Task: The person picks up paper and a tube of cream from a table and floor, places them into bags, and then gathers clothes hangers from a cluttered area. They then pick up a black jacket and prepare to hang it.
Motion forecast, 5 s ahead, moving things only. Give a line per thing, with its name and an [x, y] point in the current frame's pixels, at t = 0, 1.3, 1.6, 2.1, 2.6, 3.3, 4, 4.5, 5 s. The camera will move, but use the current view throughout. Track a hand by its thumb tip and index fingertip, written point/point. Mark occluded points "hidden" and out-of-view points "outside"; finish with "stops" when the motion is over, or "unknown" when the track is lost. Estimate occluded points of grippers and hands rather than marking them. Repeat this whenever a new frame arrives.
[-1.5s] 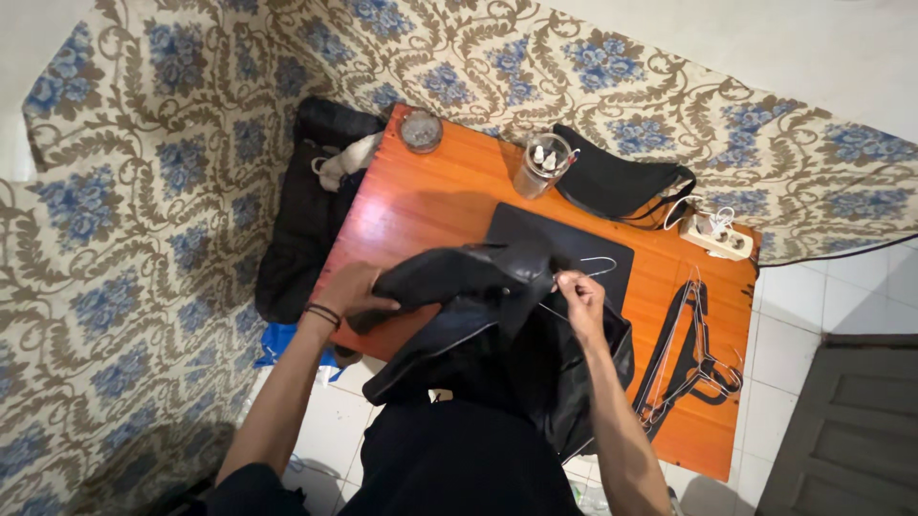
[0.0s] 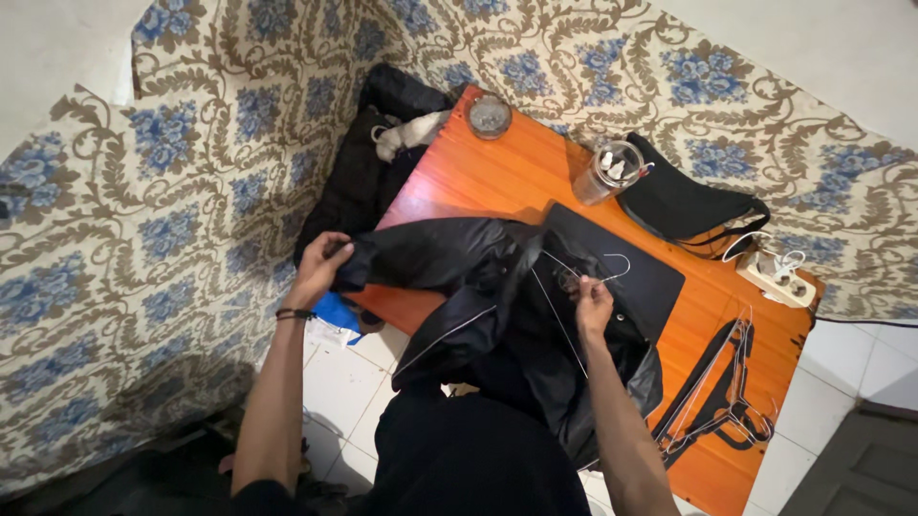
black leather jacket: [516, 315] [520, 307] [537, 312] [532, 319] [532, 321] [531, 333] [537, 325] [560, 340] [535, 339]
silver wire hanger: [574, 301] [480, 209] [478, 212] [484, 209] [530, 226] [683, 487] [662, 458] [694, 445] [568, 328]
left hand: [350, 245]/[348, 238] [299, 234]/[299, 230] [319, 241]/[310, 238] [310, 258]/[307, 259] [386, 246]/[390, 232] [638, 441]/[619, 385] [603, 401]/[622, 391] [565, 301]/[567, 272] [509, 261]/[504, 244]
right hand: [585, 270]/[577, 277] [474, 247]/[480, 236] [476, 247]/[481, 236] [481, 244]/[485, 234] [517, 259]/[520, 256] [650, 476]/[665, 484] [630, 463]/[648, 475] [714, 452]/[692, 454] [586, 313]/[578, 322]

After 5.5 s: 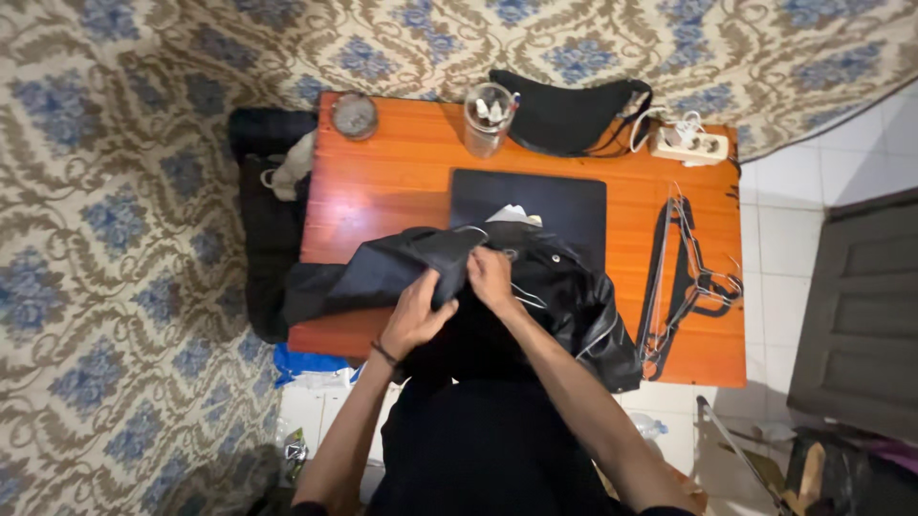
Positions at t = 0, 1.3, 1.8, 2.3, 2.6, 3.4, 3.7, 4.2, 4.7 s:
black leather jacket: [488, 304] [498, 318] [525, 339] [583, 403] outside outside outside outside outside
silver wire hanger: [495, 275] [488, 290] [513, 316] [556, 395] outside outside outside outside outside
left hand: [452, 300]/[439, 273] [441, 268]/[428, 262] [465, 300]/[451, 289] [503, 374]/[483, 359] [584, 493]/[566, 469] outside outside outside outside
right hand: [469, 255]/[470, 260] [610, 302]/[624, 300] [642, 378]/[658, 386] [688, 478]/[706, 488] outside outside outside outside outside

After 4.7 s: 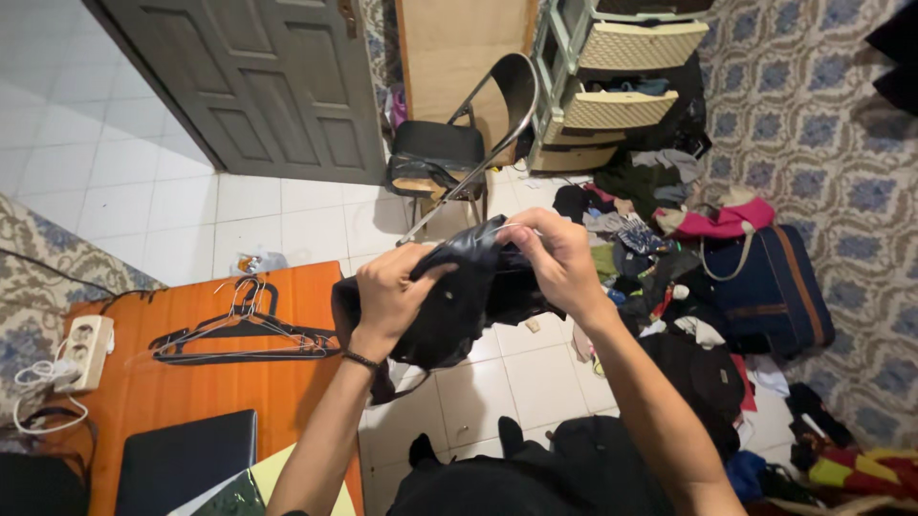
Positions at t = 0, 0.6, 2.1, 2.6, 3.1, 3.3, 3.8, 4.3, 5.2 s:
black leather jacket: [459, 294] [488, 306] [756, 262] [775, 189] [821, 139] [834, 134] outside outside outside
silver wire hanger: [499, 236] [545, 271] [801, 257] [825, 166] [874, 109] [900, 93] outside outside outside
left hand: [453, 264]/[441, 254] [459, 272]/[458, 254] [751, 236]/[771, 221] [811, 125]/[823, 108] [803, 77]/[813, 55] [817, 57]/[818, 42] outside outside outside
right hand: [512, 228]/[505, 235] [583, 245]/[573, 249] [856, 263]/[855, 256] [866, 234]/[893, 235] outside outside outside outside outside

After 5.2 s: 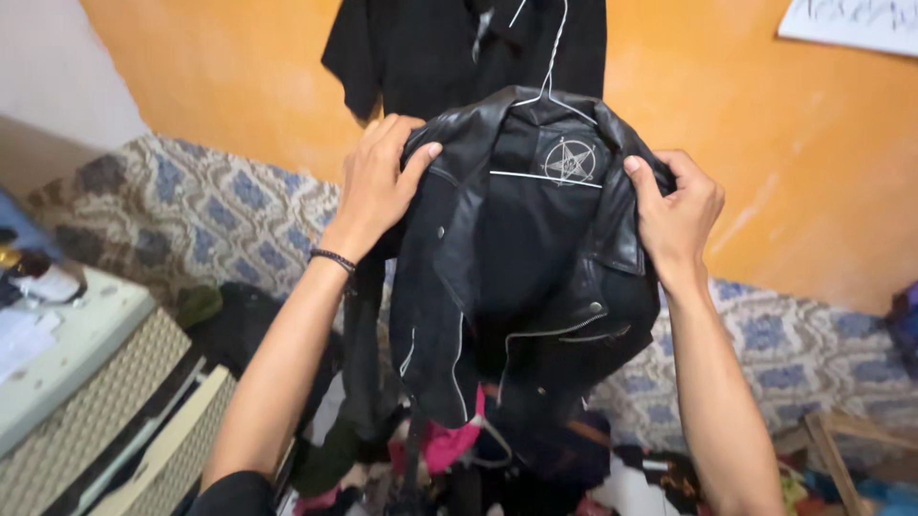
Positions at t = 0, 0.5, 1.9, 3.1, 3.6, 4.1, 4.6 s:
black leather jacket: [519, 258] [493, 80] [482, 74] [484, 95] [465, 132] [459, 119] [444, 115]
silver wire hanger: [545, 140] outside outside hidden hidden hidden hidden
left hand: [436, 143]/[422, 130] outside outside [338, 113]/[339, 114] [353, 202]/[354, 199] [356, 165]/[344, 153] [490, 133]/[489, 139]
right hand: [632, 157]/[648, 160] outside outside [628, 50]/[635, 38] [569, 137]/[589, 118] [546, 143]/[556, 135] [546, 139]/[548, 146]

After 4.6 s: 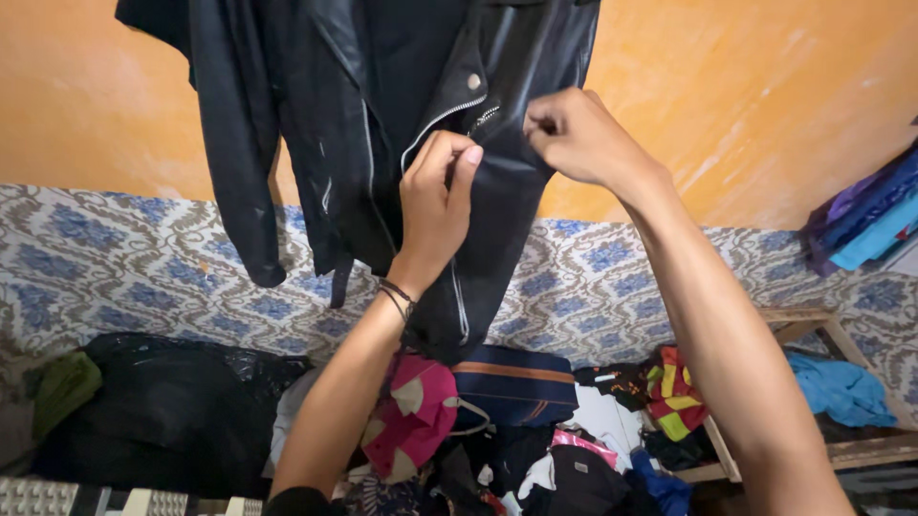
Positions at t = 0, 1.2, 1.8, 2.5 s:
black leather jacket: [394, 122] [409, 115] [409, 134] [415, 140]
left hand: [475, 148]/[471, 153] [453, 116]/[448, 116] [548, 130]/[534, 126] [493, 116]/[516, 112]
right hand: [537, 136]/[537, 143] [592, 93]/[593, 99] [555, 203]/[563, 205] [538, 167]/[540, 180]

